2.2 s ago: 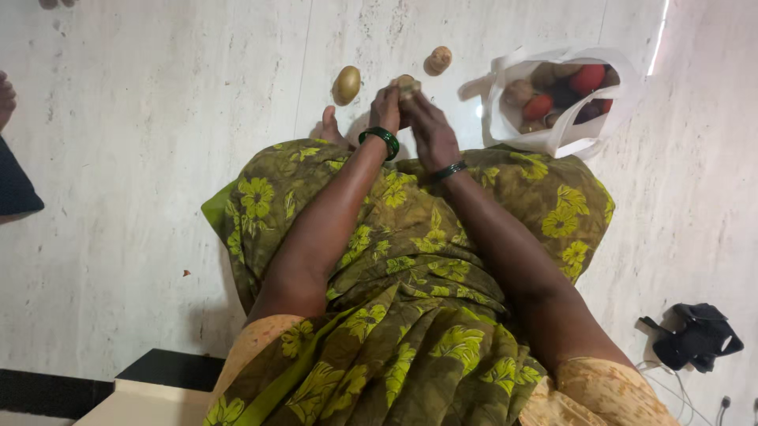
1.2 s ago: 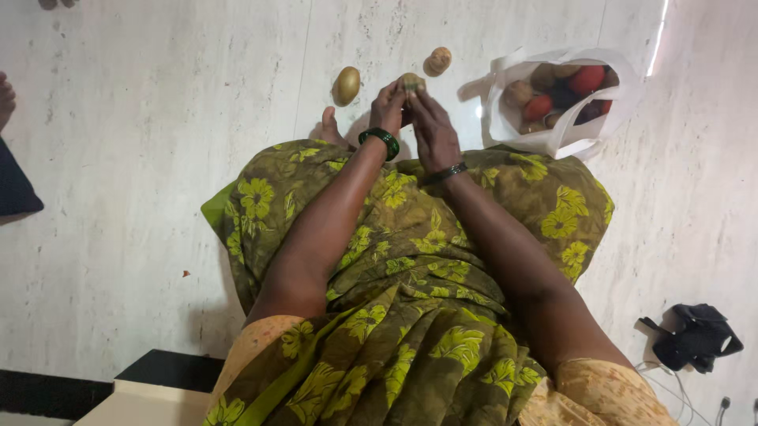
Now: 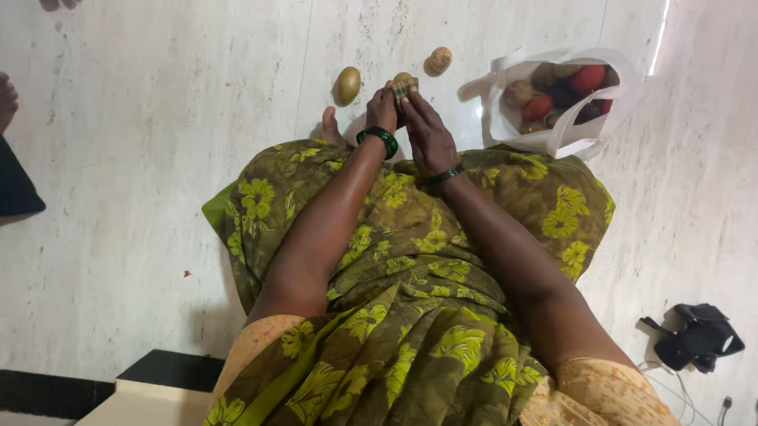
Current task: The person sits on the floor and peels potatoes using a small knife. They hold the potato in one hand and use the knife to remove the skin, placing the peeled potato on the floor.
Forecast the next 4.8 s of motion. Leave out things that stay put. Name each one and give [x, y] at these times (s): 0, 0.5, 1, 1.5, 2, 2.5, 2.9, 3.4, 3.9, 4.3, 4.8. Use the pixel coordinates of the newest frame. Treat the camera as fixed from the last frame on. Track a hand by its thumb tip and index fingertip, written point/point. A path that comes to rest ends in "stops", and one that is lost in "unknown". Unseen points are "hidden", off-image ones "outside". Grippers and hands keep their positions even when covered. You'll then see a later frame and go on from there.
yellow-brown potato: [403, 86] [408, 88] [417, 99] [424, 101] [423, 101] [413, 96] [406, 89] [421, 96] [431, 101] [404, 89] [406, 91]
small folded checked cloth: [405, 89] [412, 89] [423, 86] [433, 91] [432, 92] [420, 88] [413, 88] [429, 90] [437, 87] [411, 89] [410, 87]
left hand: [390, 83]/[398, 84] [403, 86]/[407, 85] [421, 97]/[423, 95] [420, 96]/[426, 94] [418, 101]/[422, 95] [413, 97]/[413, 84] [410, 90]/[407, 80] [424, 100]/[421, 86] [431, 108]/[429, 93] [404, 87]/[400, 78] [405, 89]/[402, 82]
right hand: [414, 126]/[406, 97] [421, 118]/[417, 90] [428, 112]/[428, 83] [435, 106]/[438, 80] [433, 108]/[434, 82] [425, 116]/[425, 89] [419, 118]/[418, 89] [430, 107]/[435, 82] [441, 102]/[443, 83] [415, 118]/[414, 91] [416, 118]/[417, 92]

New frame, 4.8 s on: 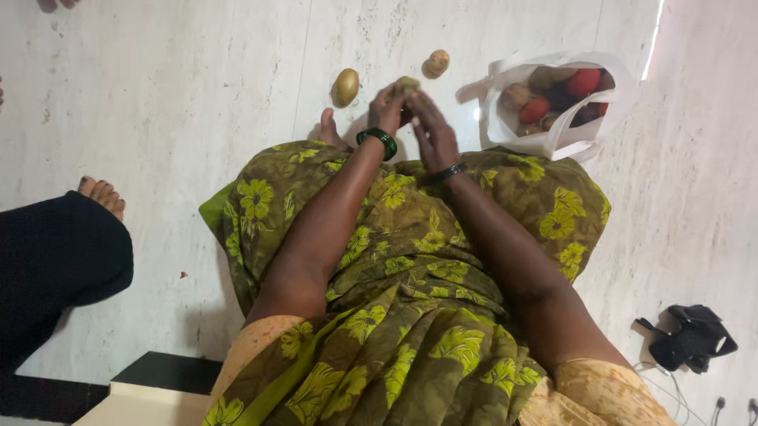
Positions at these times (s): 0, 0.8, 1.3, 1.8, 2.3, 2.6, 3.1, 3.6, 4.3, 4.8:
yellow-brown potato: [405, 91] [404, 89] [403, 96] [414, 96] [424, 102] [405, 93] [403, 92] [403, 96] [402, 98] [413, 104]
small folded checked cloth: [410, 88] [410, 92] [407, 90] [418, 86] [431, 85] [409, 90] [405, 91] [407, 90] [408, 92] [418, 88]
left hand: [404, 90]/[401, 82] [398, 90]/[398, 82] [397, 92]/[398, 87] [414, 95]/[418, 93] [426, 106]/[423, 95] [399, 87]/[403, 85] [397, 87]/[404, 85] [404, 93]/[409, 88] [401, 92]/[403, 88] [414, 95]/[414, 90]
right hand: [416, 119]/[417, 93] [416, 117]/[419, 91] [410, 124]/[408, 98] [424, 116]/[425, 86] [435, 106]/[440, 85] [415, 119]/[415, 93] [412, 123]/[409, 97] [413, 123]/[413, 98] [412, 123]/[410, 95] [427, 112]/[431, 91]

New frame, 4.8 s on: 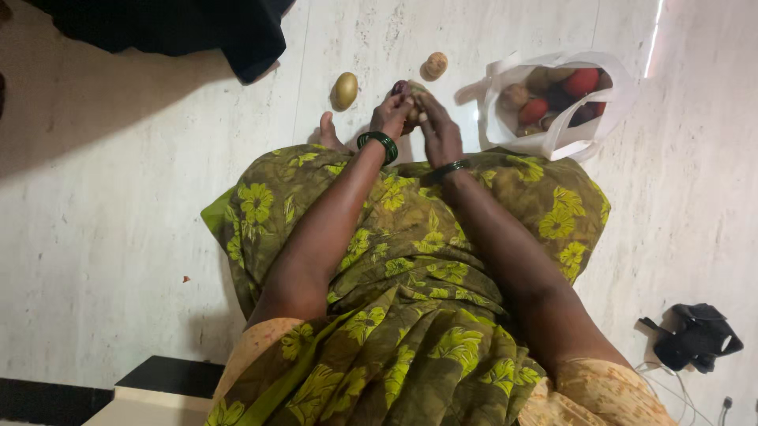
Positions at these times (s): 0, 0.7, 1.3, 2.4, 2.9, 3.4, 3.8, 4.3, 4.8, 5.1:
right hand: [424, 115]/[428, 93] [414, 122]/[413, 97] [415, 120]/[414, 95] [418, 119]/[414, 97] [418, 117]/[416, 98] [424, 113]/[424, 94] [435, 108]/[430, 93] [428, 113]/[425, 96] [422, 121]/[419, 100] [420, 126]/[415, 103]

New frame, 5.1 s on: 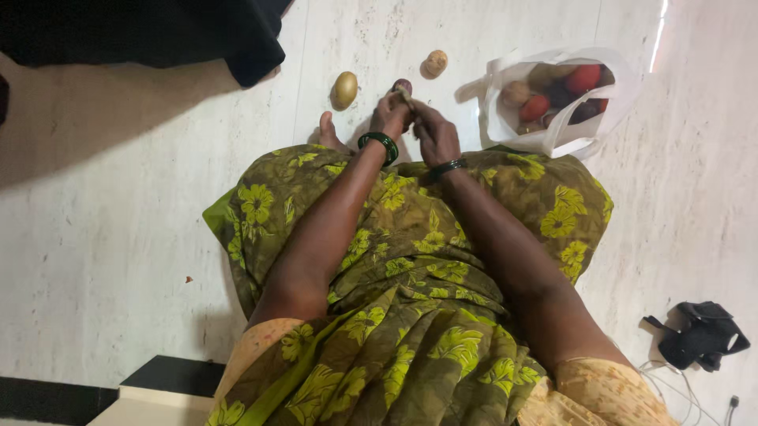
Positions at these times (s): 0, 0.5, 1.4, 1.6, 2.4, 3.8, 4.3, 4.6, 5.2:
yellow-brown potato: [403, 109] [403, 109] [419, 109] [413, 109] [401, 105] [416, 108] [404, 105] [415, 111] [416, 104]
small folded checked cloth: [406, 98] [407, 97] [426, 92] [415, 89] [407, 96] [420, 90] [407, 90] [419, 88] [424, 86]
left hand: [410, 106]/[402, 96] [405, 100]/[404, 94] [416, 108]/[419, 95] [412, 100]/[414, 92] [417, 111]/[400, 93] [422, 101]/[416, 97] [400, 89]/[397, 89] [414, 95]/[407, 94] [416, 98]/[413, 90]
right hand: [421, 124]/[415, 101] [420, 121]/[414, 99] [434, 108]/[431, 91] [428, 116]/[426, 91] [421, 117]/[414, 103] [432, 104]/[426, 92] [419, 114]/[417, 95] [426, 104]/[425, 89] [434, 101]/[429, 85]

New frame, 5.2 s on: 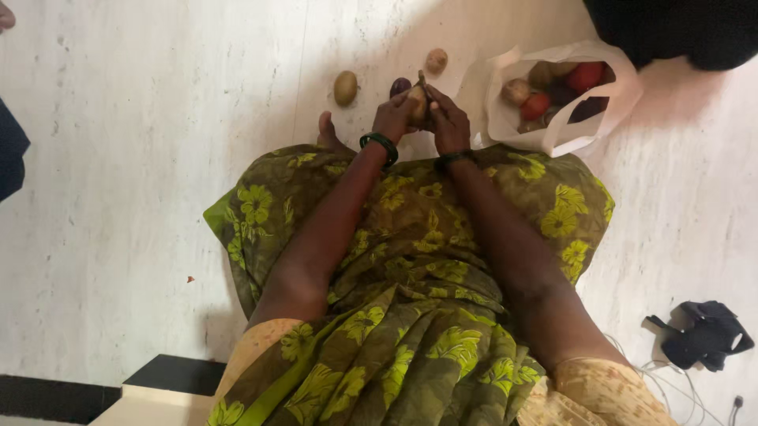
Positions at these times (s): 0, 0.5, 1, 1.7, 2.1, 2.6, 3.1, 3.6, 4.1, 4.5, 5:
yellow-brown potato: [416, 104] [411, 101] [399, 91] [407, 101] [369, 66] [373, 83] [372, 84] [380, 90] [377, 100] stops
small folded checked cloth: [424, 86] [418, 82] [406, 88] [416, 89] [427, 101] [425, 104] [424, 104] [411, 122] hidden hidden hidden
left hand: [416, 98]/[413, 90] [409, 93]/[406, 82] [396, 90]/[398, 81] [408, 98]/[406, 89] [383, 76]/[361, 56] [375, 92]/[365, 73] [375, 95]/[366, 78] [389, 90]/[370, 69] [422, 168]/[413, 144] [430, 176]/[398, 185] [433, 171]/[405, 172]
right hand: [434, 101]/[429, 85] [428, 107]/[424, 88] [416, 122]/[408, 99] [427, 112]/[425, 91] [440, 106]/[436, 90] [438, 107]/[433, 92] [437, 107]/[431, 92] [428, 113]/[422, 99] [521, 73]/[521, 83] [508, 99]/[511, 94] [488, 104]/[492, 95]

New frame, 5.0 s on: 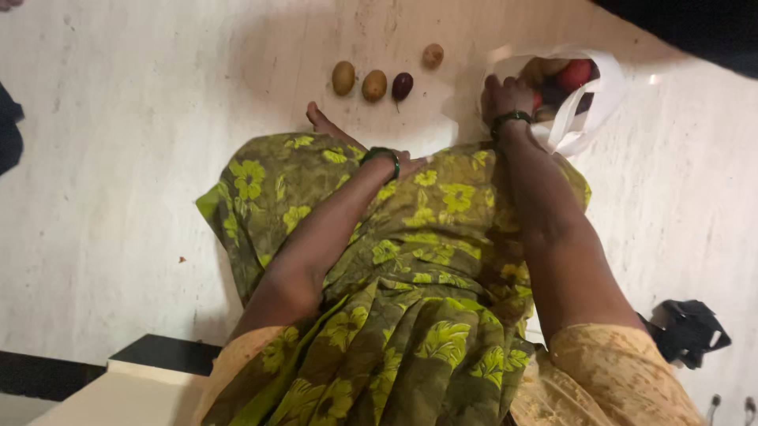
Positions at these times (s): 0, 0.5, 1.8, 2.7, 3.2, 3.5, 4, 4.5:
small folded checked cloth: hidden [466, 125] [436, 102] [417, 115] [429, 110] [436, 107] [434, 106] [427, 108]
pinkish onion: hidden [468, 96] [424, 114] [418, 117] stops
left hand: [430, 162]/[402, 163] [434, 173]/[409, 171] [435, 122]/[425, 100] [430, 125]/[421, 103] stops
right hand: [487, 96]/[491, 87] [460, 105]/[466, 83] [445, 111]/[440, 100] [434, 121]/[422, 113] [429, 130]/[416, 120] [443, 114]/[437, 106] [437, 114]/[435, 105] [435, 119]/[429, 108]

